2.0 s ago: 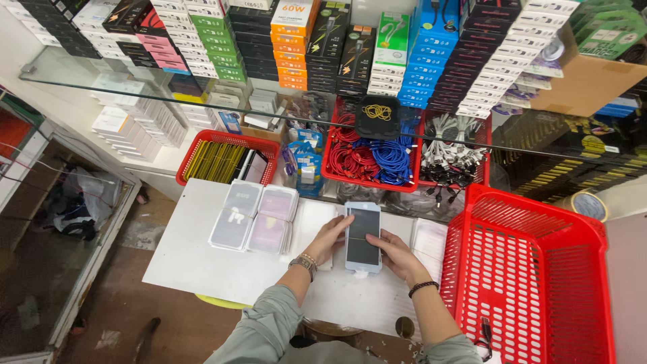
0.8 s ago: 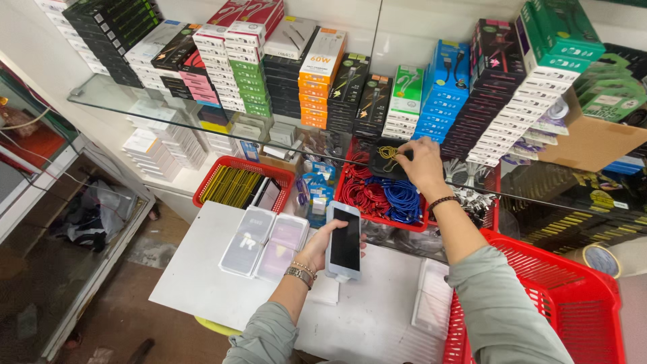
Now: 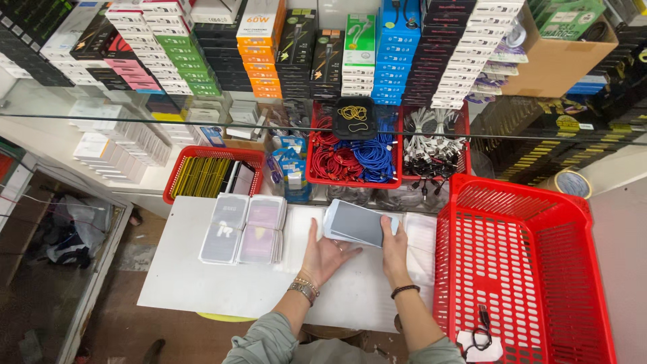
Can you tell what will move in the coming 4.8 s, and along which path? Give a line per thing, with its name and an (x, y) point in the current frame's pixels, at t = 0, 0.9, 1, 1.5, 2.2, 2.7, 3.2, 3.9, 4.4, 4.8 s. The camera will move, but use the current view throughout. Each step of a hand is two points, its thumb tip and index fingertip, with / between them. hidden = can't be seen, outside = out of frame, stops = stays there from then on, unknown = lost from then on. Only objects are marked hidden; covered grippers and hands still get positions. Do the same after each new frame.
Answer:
stack of screen protectors: (360, 224) (342, 248) (339, 247) (340, 259) stops
white-framed screen protector: hidden (351, 246) (348, 246) (362, 237) (371, 176) (369, 188) (355, 231) (380, 243) stops
translucent white sleeve: hidden (313, 240) (313, 240) (316, 239) (338, 240) (338, 244) (355, 234) (380, 243) stops
white-framed screen protector: hidden hidden hidden hidden hidden hidden hidden (341, 243) (359, 230) (380, 183)
translucent white sleeve: hidden hidden hidden hidden hidden hidden hidden (315, 239) (321, 232) (325, 222)
left hand: (315, 219)/(347, 219) (322, 243)/(297, 207) (321, 245)/(295, 206) (320, 227)/(313, 212) (349, 219)/(349, 218) (348, 216)/(349, 221) (353, 195)/(354, 199) (311, 243)/(292, 206) (322, 222)/(317, 213) (330, 203)/(332, 204)
right hand: (385, 215)/(381, 214) (345, 241)/(356, 230) (343, 240)/(361, 224) (359, 227)/(360, 222) (376, 181)/(380, 168) (370, 194)/(371, 181) (366, 221)/(373, 191) (334, 253)/(360, 235) (362, 225)/(357, 222) (383, 188)/(382, 175)

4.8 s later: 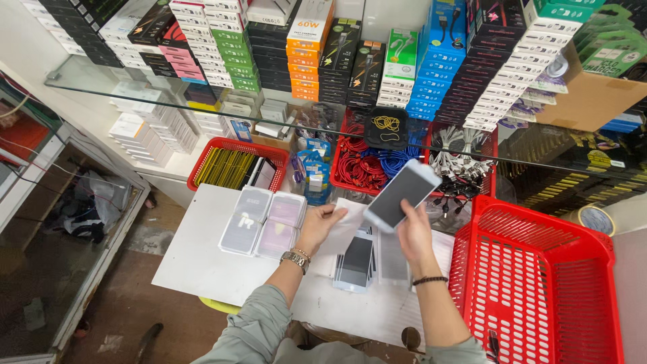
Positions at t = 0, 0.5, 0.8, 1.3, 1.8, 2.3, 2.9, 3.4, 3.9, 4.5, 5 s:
white-framed screen protector: (402, 195) (388, 181) (383, 193) (362, 219) (390, 250) (394, 254) (394, 254) (394, 254) (394, 254) hidden hidden
translucent white sleeve: (340, 227) (350, 228) (356, 234) (361, 222) (390, 250) (394, 254) (394, 254) (394, 254) (394, 254) hidden hidden
white-framed screen protector: hidden hidden hidden hidden (355, 260) (359, 259) (364, 232) (390, 190) (359, 232) (395, 251) (395, 251)
translucent white sleeve: hidden hidden hidden hidden (326, 241) (325, 243) (333, 243) (344, 236) (355, 241) (395, 251) (395, 251)
left hand: (346, 210)/(348, 212) (349, 209)/(353, 210) (360, 214)/(362, 216) (358, 185)/(362, 188) (332, 235)/(309, 208) (321, 238)/(312, 218) (336, 210)/(341, 214) (350, 213)/(355, 215) (360, 208)/(365, 210) (328, 236)/(306, 209) (318, 235)/(309, 210)
right hand: (402, 202)/(402, 189) (388, 188)/(392, 175) (393, 178)/(404, 158) (369, 214)/(384, 184) (397, 242)/(393, 229) (350, 262)/(378, 247) (361, 231)/(362, 220) (391, 196)/(395, 184) (376, 204)/(378, 191) (395, 246)/(400, 216) (352, 261)/(374, 254)

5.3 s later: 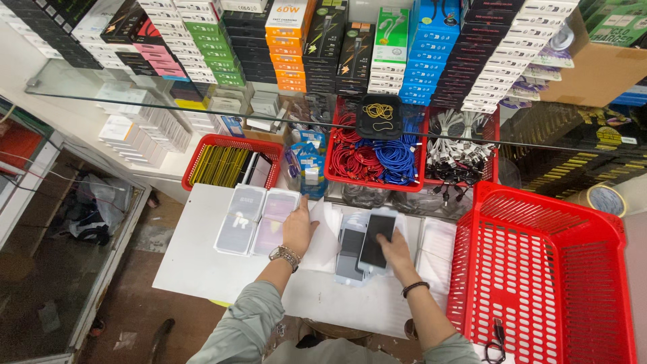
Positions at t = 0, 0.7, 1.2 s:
white-framed screen protector: (377, 240) (377, 177) (380, 172)
translucent white sleeve: (322, 235) (339, 237) (342, 236)
left hand: (318, 222)/(307, 204) (355, 224)/(344, 216) (357, 223)/(344, 218)
right hand: (376, 230)/(382, 224) (385, 181)/(386, 171) (388, 178)/(390, 169)

